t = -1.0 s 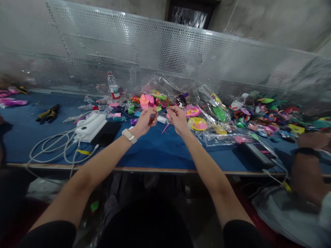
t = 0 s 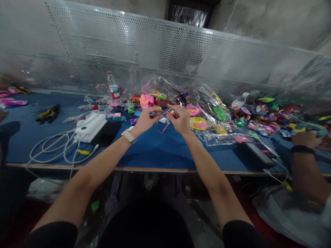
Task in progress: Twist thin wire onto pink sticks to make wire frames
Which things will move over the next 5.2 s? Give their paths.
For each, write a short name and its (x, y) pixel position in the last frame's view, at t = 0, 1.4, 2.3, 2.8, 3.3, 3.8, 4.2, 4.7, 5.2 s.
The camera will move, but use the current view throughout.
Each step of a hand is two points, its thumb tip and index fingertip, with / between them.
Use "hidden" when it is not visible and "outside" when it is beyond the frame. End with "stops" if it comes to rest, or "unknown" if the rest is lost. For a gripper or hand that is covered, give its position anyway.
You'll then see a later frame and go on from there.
thin wire: (159, 130) (162, 115) (162, 118) (163, 117) (161, 122) (163, 118) stops
left hand: (164, 116)/(163, 113) (164, 117)/(160, 118) (164, 118)/(161, 119) (164, 119)/(162, 121) (163, 116)/(161, 118) (162, 119)/(162, 120) (162, 119)/(162, 120) (161, 117)/(160, 118) (163, 119)/(162, 121)
right hand: (166, 112)/(165, 106) (163, 116)/(163, 114) (164, 123)/(163, 118) (163, 116)/(165, 119) (165, 115)/(162, 115) (163, 118)/(163, 121) (162, 119)/(164, 121) (164, 121)/(160, 118) (163, 117)/(165, 122)

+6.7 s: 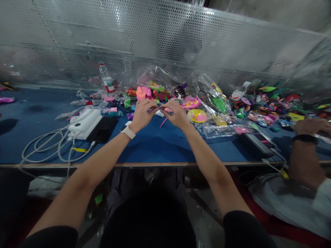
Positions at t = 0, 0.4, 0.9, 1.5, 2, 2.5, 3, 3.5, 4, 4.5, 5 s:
thin wire: (159, 109) (159, 108) (161, 110) (161, 109) (150, 103) (143, 112) (149, 109) (152, 111) (150, 110) (148, 113) (142, 121)
pink stick: (156, 109) (156, 108) hidden hidden (138, 97) (131, 96) (139, 101) (139, 105) (136, 106) (134, 106) (133, 104)
left hand: (159, 108)/(157, 109) (160, 108)/(159, 108) (160, 111)/(161, 111) (159, 112)/(160, 113) (141, 93)/(139, 95) (137, 92)/(134, 97) (145, 97)/(141, 100) (143, 98)/(140, 102) (141, 96)/(139, 101) (137, 93)/(133, 101) (135, 92)/(131, 102)
right hand: (160, 111)/(159, 109) (161, 111)/(158, 109) (161, 108)/(162, 114) (162, 108)/(162, 114) (158, 110)/(155, 106) (153, 121)/(150, 117) (159, 118)/(159, 116) (162, 111)/(159, 109) (163, 108)/(160, 108) (163, 111)/(161, 103) (147, 126)/(144, 125)

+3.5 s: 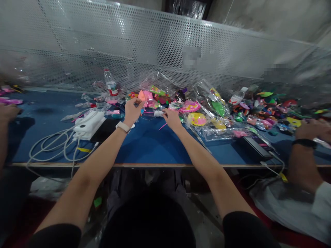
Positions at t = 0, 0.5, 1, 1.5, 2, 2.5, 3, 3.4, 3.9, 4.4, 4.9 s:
thin wire: (153, 114) (152, 113) (149, 116) (144, 123) (144, 124) (143, 126) (154, 113) (152, 120) (155, 119) (154, 120) (151, 126)
pink stick: (141, 108) (139, 109) (136, 109) (136, 107) (137, 108) (138, 106) (145, 108) (149, 108) (154, 114) (152, 113) (149, 114)
left hand: (145, 101)/(142, 105) (143, 99)/(141, 105) (139, 96)/(136, 104) (138, 96)/(133, 105) (139, 97)/(136, 102) (141, 97)/(138, 100) (146, 101)/(144, 104) (152, 108)/(152, 109) (153, 114)/(152, 118) (153, 112)/(150, 115) (150, 111)/(148, 117)
right hand: (163, 114)/(160, 112) (164, 111)/(161, 111) (163, 114)/(162, 107) (148, 128)/(145, 127) (148, 131)/(148, 131) (147, 136)/(148, 137) (164, 105)/(163, 106) (158, 112)/(158, 113) (156, 115)/(158, 117) (156, 117)/(157, 118) (158, 116)/(161, 113)

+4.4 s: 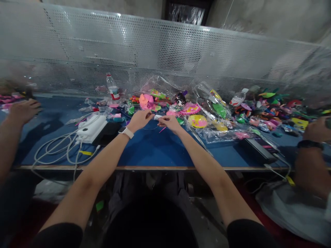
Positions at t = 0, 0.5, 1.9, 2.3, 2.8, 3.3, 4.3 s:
thin wire: (154, 123) (151, 129) (152, 125) (154, 126) (156, 126) (156, 125) (155, 128)
pink stick: (153, 116) (149, 117) (144, 115) (148, 117) (151, 121) (154, 118) (149, 114)
left hand: (153, 115)/(151, 118) (150, 114)/(148, 120) (145, 107)/(147, 111) (148, 109)/(149, 111) (155, 113)/(156, 116) (159, 115)/(158, 117) (151, 105)/(151, 112)
right hand: (156, 119)/(158, 121) (159, 119)/(161, 116) (161, 114)/(160, 113) (165, 108)/(162, 112) (161, 111)/(161, 112) (159, 113)/(158, 110) (160, 112)/(160, 114)

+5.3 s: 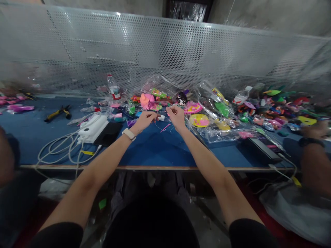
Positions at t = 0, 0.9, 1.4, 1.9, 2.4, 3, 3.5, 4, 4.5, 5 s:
left hand: (157, 115)/(158, 121) (161, 112)/(155, 119) (161, 114)/(156, 120) (162, 120)/(157, 123) (162, 120)/(158, 123) (161, 119)/(157, 122) (160, 118)/(158, 121) stops
right hand: (166, 106)/(167, 112) (162, 110)/(166, 116) (161, 112)/(166, 116) (159, 115)/(163, 120) (160, 113)/(164, 120) (158, 113)/(163, 120) (158, 113)/(163, 117) (160, 114)/(160, 113) stops

